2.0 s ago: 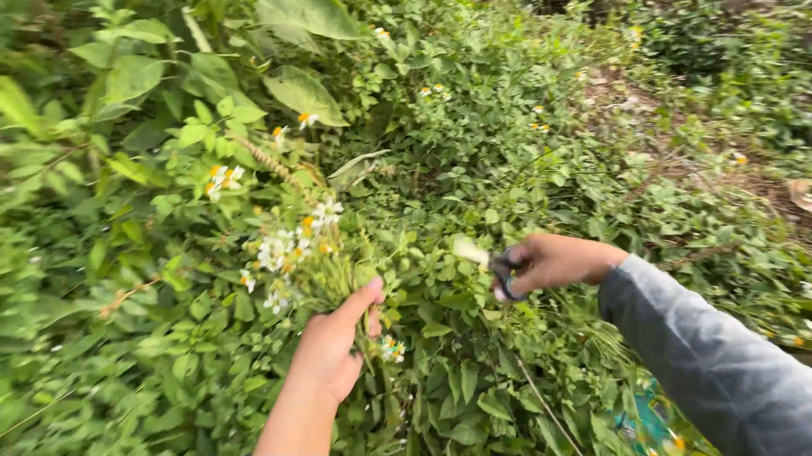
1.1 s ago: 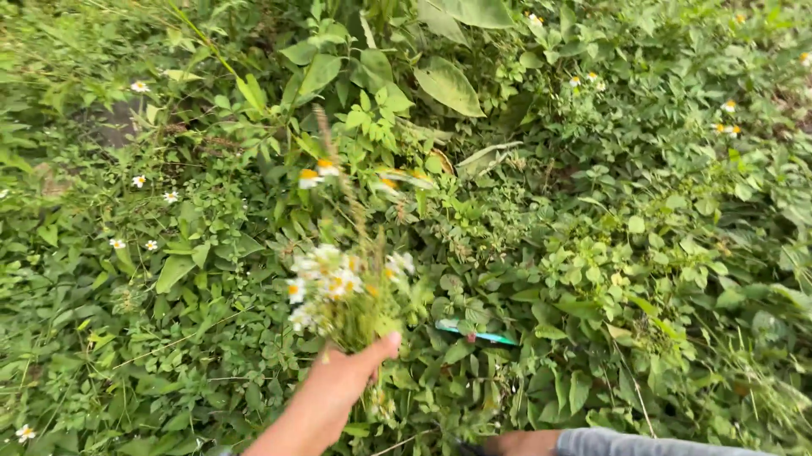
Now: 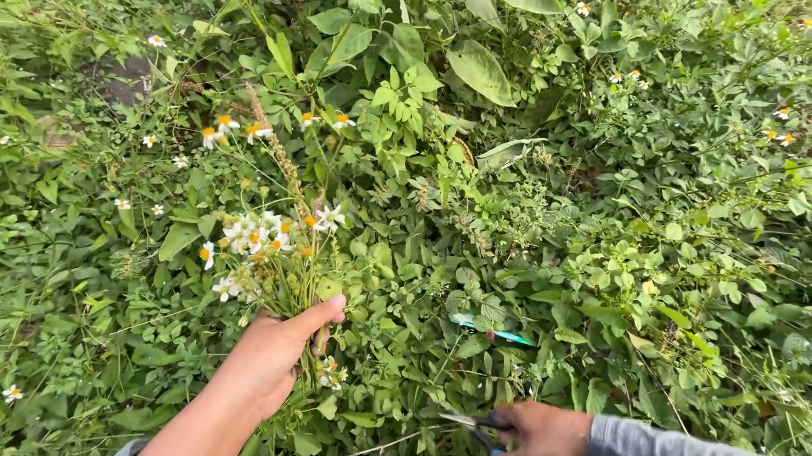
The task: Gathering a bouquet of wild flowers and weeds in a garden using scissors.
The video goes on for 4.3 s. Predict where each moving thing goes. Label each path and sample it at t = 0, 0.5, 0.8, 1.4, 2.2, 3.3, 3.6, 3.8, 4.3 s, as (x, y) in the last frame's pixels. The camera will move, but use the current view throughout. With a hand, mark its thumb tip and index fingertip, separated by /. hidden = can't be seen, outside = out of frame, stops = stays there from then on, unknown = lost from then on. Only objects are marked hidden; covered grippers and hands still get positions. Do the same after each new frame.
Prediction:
bouquet of white and yellow wildflowers: (277, 253) (294, 262) (301, 267) (329, 247) (325, 292) (366, 292) (358, 291) (362, 291) (367, 292)
scissors with black and blue handles: (477, 427) (522, 337) (525, 337) (540, 284) (518, 266) (521, 261) (527, 269) (526, 267) (536, 263)
left hand: (338, 305)/(336, 321) (349, 318)/(350, 327) (352, 319)/(352, 323) (390, 301)/(391, 316) (395, 315)/(389, 317) (435, 317)/(430, 324) (430, 314)/(425, 321) (433, 317)/(429, 327) (434, 321)/(431, 330)
right hand: outside/(515, 443) (545, 363)/(563, 330) (551, 361)/(566, 328) (536, 303)/(562, 316) (513, 283)/(543, 276) (521, 274)/(548, 271) (524, 281)/(550, 286) (520, 279)/(547, 283) (528, 269)/(550, 282)

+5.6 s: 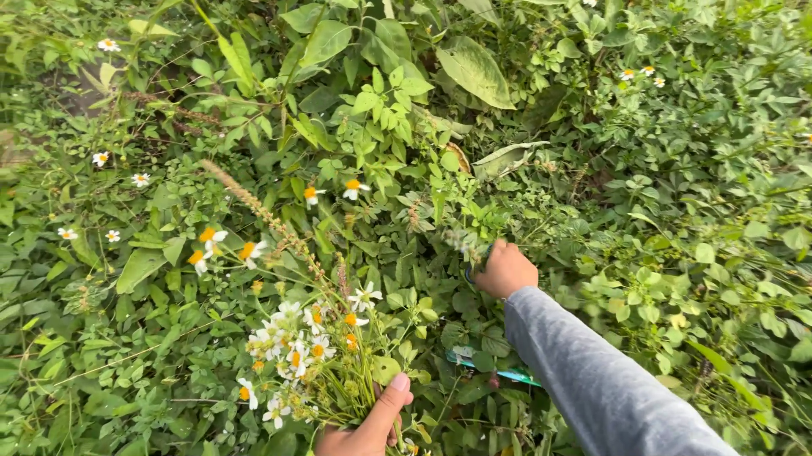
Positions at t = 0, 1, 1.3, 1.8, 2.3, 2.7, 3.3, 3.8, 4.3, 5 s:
bouquet of white and yellow wildflowers: (317, 352) (301, 362) (296, 368) (264, 344) (251, 205) (341, 153) (351, 121) (178, 150) (106, 209) (181, 215)
scissors with black and blue handles: (475, 263) (480, 217) (501, 225) (492, 236) (500, 232) (459, 145) outside (438, 187) (336, 361) (313, 374)
left hand: (401, 377)/(393, 381) (386, 387)/(378, 389) (380, 391)/(374, 396) (352, 367)/(351, 383) (331, 255)/(325, 260) (412, 217)/(416, 210) (412, 181)/(399, 202) (265, 203)/(265, 200) (195, 265)/(190, 265) (238, 276)/(228, 274)
right hand: (473, 275)/(502, 252) (467, 243)/(490, 241) (495, 247)/(517, 231) (491, 263)/(503, 245) (494, 255)/(493, 244) (460, 168)/(455, 171) (436, 53)/(445, 38) (454, 215)/(459, 214) (352, 378)/(378, 350) (325, 390)/(349, 378)

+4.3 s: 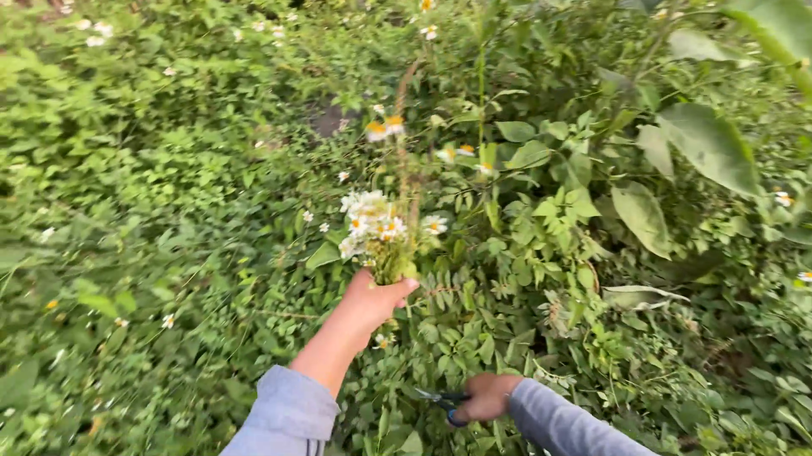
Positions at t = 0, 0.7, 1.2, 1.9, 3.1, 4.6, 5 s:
bouquet of white and yellow wildflowers: (384, 228) (400, 244) (399, 259) (391, 261) (384, 250) (297, 174) (301, 177)
scissors with black and blue handles: (444, 400) (417, 401) (505, 355) (490, 384) hidden (520, 112) (504, 113)
left hand: (414, 283)/(405, 281) (415, 300)/(405, 295) (414, 312)/(406, 309) (412, 313)/(405, 311) (413, 296)/(403, 294) (370, 196)/(365, 204) (372, 195)/(358, 206)
right hand: (455, 421)/(477, 411) (423, 419)/(442, 421) (503, 377)/(519, 376) (484, 388)/(515, 360) (487, 301)/(493, 284) (515, 131)/(556, 123) (498, 144)/(545, 110)

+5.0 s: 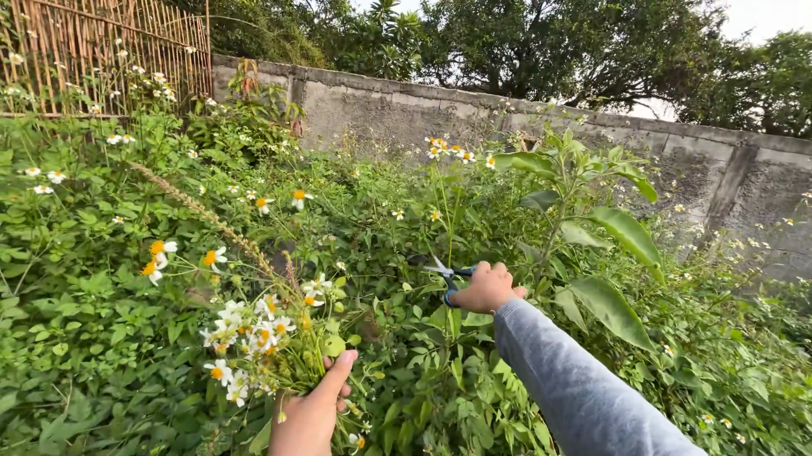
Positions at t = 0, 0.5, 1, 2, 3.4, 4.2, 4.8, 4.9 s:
bouquet of white and yellow wildflowers: (275, 339) (278, 350) (320, 383) (274, 378) (344, 345) (366, 338) (360, 353) (366, 350)
scissors with black and blue handles: (449, 275) (399, 283) (429, 400) (435, 392) (458, 398) (449, 417) (458, 424) (459, 426)
left hand: (349, 356)/(332, 367) (347, 367)/(336, 380) (400, 412)/(379, 384) (364, 381)/(369, 383) (391, 402)/(389, 408) (427, 394)/(424, 386) (421, 402)/(413, 380) (417, 408)/(411, 384)
right hand: (448, 300)/(480, 273) (418, 305)/(415, 294) (431, 426)/(406, 367) (431, 413)/(417, 394) (432, 416)/(422, 414) (427, 419)/(417, 405) (424, 426)/(423, 421) (423, 426)/(423, 423)

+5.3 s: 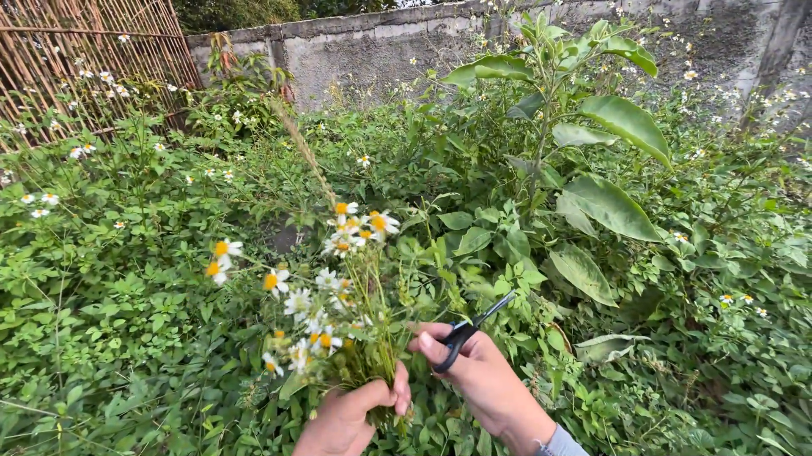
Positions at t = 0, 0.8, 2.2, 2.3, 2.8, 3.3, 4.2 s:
bouquet of white and yellow wildflowers: (336, 310) (358, 316) (382, 334) (378, 334) (362, 332) (387, 344) (576, 414)
scissors with black and blue handles: (464, 332) (448, 349) (427, 387) (425, 386) (428, 366) (465, 358) outside
left hand: (392, 391)/(399, 384) (403, 365)/(386, 343) (421, 390)/(403, 385) (419, 390)/(405, 382) (423, 383)/(421, 396) (446, 399)/(442, 402) outside
right hand: (429, 340)/(415, 332) (422, 351)/(420, 335) (417, 402)/(420, 403) (414, 400)/(416, 394) (422, 383)/(435, 385) (458, 377)/(471, 385) outside

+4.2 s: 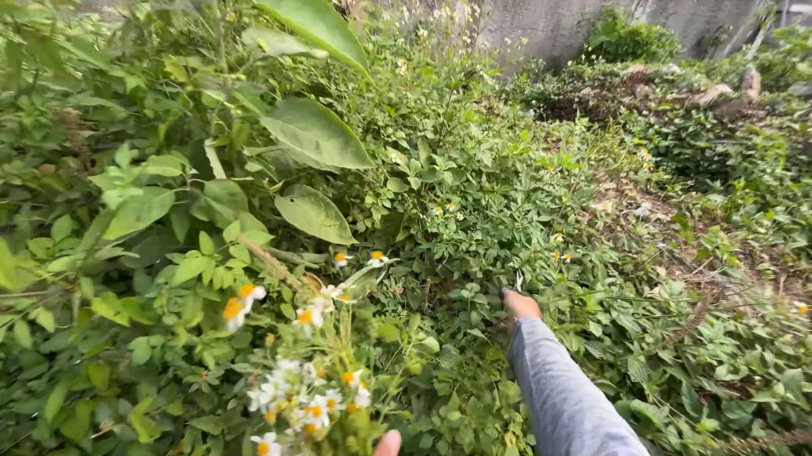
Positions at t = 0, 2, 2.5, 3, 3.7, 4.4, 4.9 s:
bouquet of white and yellow wildflowers: (311, 386) (309, 378) hidden hidden (365, 370) (450, 405) hidden
scissors with black and blue handles: (514, 288) (520, 286) (469, 399) outside (436, 372) (687, 389) outside
right hand: (501, 289)/(502, 300) (498, 282)/(543, 260) (442, 423)/(475, 349) outside (442, 406)/(425, 382) (680, 414)/(671, 410) outside

